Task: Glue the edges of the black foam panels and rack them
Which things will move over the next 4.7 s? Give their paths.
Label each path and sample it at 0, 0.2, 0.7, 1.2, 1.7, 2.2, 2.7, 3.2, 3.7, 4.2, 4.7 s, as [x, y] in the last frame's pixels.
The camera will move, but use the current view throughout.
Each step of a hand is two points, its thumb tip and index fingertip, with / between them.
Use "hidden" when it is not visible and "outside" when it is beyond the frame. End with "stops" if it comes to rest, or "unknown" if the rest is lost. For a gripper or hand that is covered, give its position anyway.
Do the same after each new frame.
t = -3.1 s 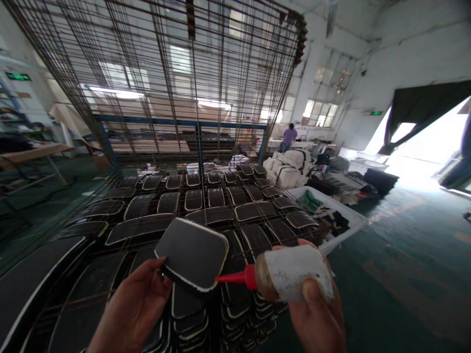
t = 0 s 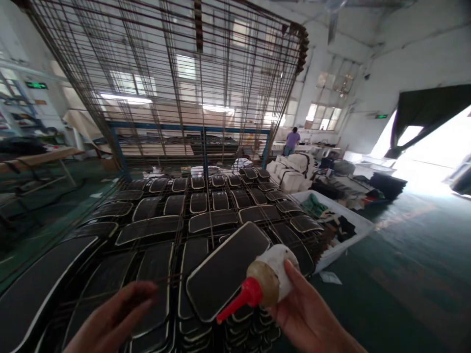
glue bottle with red nozzle: [269, 277] [258, 297] [299, 249] [293, 245] [294, 244] [288, 263] [284, 285] [283, 299] [267, 262] [258, 253] [275, 255]
black foam panel with pale edges: [227, 270] [211, 292] [201, 290] [203, 286] [207, 284] [201, 292] [195, 298] [191, 285] [203, 274] [216, 286] [218, 284]
left hand: [157, 307]/[150, 278] [202, 286]/[208, 265] [189, 304]/[204, 278] [185, 306]/[195, 280] [194, 303]/[205, 279] [195, 293]/[208, 271] [197, 278]/[206, 258] [192, 267]/[198, 249] [201, 265]/[203, 249] [209, 277]/[215, 258] [211, 277]/[215, 257]
right hand: [285, 264]/[269, 260] [270, 272]/[255, 270] [314, 241]/[309, 236] [307, 237]/[302, 233] [307, 239]/[301, 233] [301, 261]/[295, 247] [300, 292]/[286, 256] [298, 310]/[286, 265] [279, 252]/[272, 252] [266, 253]/[266, 238] [283, 257]/[278, 240]

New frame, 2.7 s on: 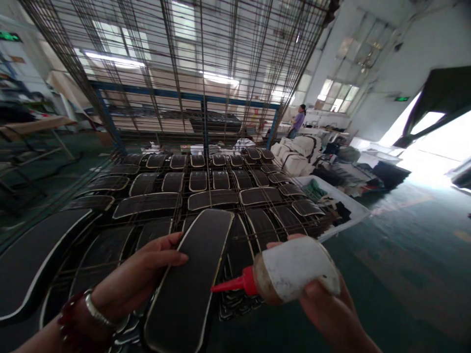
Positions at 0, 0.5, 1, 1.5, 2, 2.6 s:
glue bottle with red nozzle: [289, 271] [288, 286] [270, 245] [261, 236] [279, 238] [278, 237]
black foam panel with pale edges: [193, 277] [189, 263] [201, 253] [214, 264] [216, 262] [240, 258]
left hand: [194, 258]/[205, 237] [189, 246]/[196, 228] [199, 244]/[202, 228] [207, 256]/[214, 237] [209, 256]/[214, 236] [235, 248]/[239, 237]
right hand: [310, 281]/[292, 240] [307, 301]/[292, 250] [284, 236]/[276, 235] [271, 237]/[270, 221] [289, 242]/[282, 223] [285, 228]/[273, 226]

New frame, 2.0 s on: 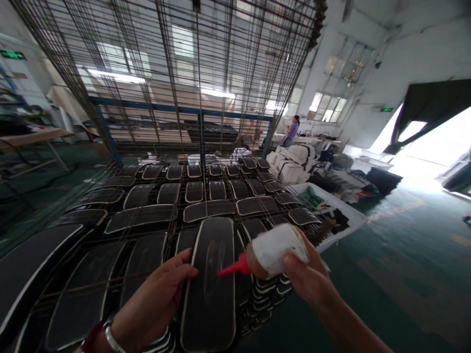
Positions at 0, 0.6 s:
black foam panel with pale edges: [211, 279] [236, 274]
left hand: [204, 272]/[209, 251] [231, 262]/[235, 250]
right hand: [284, 255]/[278, 235] [281, 240]/[269, 238]

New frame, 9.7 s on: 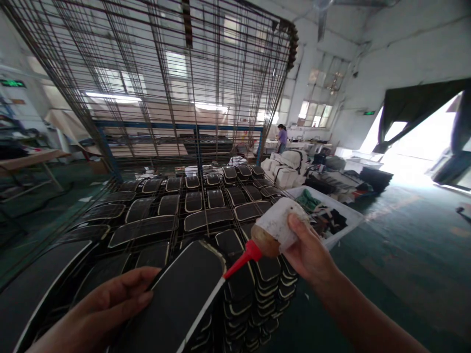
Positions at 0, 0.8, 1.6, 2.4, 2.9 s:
glue bottle with red nozzle: [275, 229] [270, 243] [262, 297] [278, 276] [277, 275]
black foam panel with pale edges: [177, 299] [179, 305] [161, 336] [170, 277] [178, 270]
left hand: [154, 294]/[161, 274] [167, 299]/[170, 279] [159, 286]/[161, 274] [134, 279]/[130, 276] [146, 278]/[138, 274]
right hand: [290, 215]/[283, 211] [283, 230]/[279, 223] [280, 297]/[263, 259] [296, 287]/[287, 250] [297, 282]/[288, 249]

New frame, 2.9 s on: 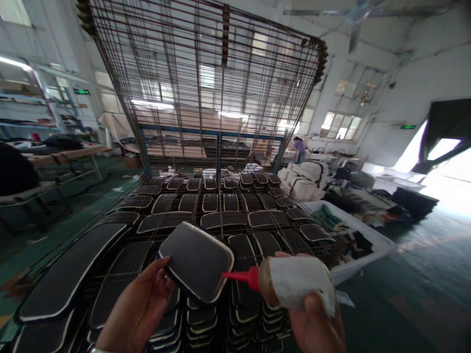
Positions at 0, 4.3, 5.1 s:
glue bottle with red nozzle: [291, 282] [292, 245] [284, 276]
black foam panel with pale edges: [197, 261] [201, 292] [195, 299]
left hand: [170, 263]/[166, 257] [182, 320]/[201, 286] [197, 291]/[209, 270]
right hand: [313, 293]/[304, 259] [307, 238]/[300, 233] [299, 271]/[291, 254]

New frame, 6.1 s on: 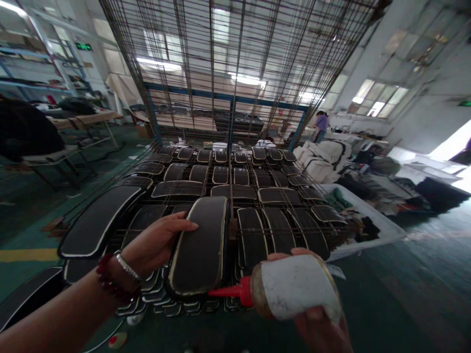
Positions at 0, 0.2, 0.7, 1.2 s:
glue bottle with red nozzle: [284, 253] [278, 243] [271, 222] [287, 229]
black foam panel with pale edges: [200, 245] [209, 243] [219, 256] [219, 262]
left hand: [203, 228]/[206, 216] [210, 234]/[213, 220] [216, 243]/[221, 227] [215, 244]/[224, 228]

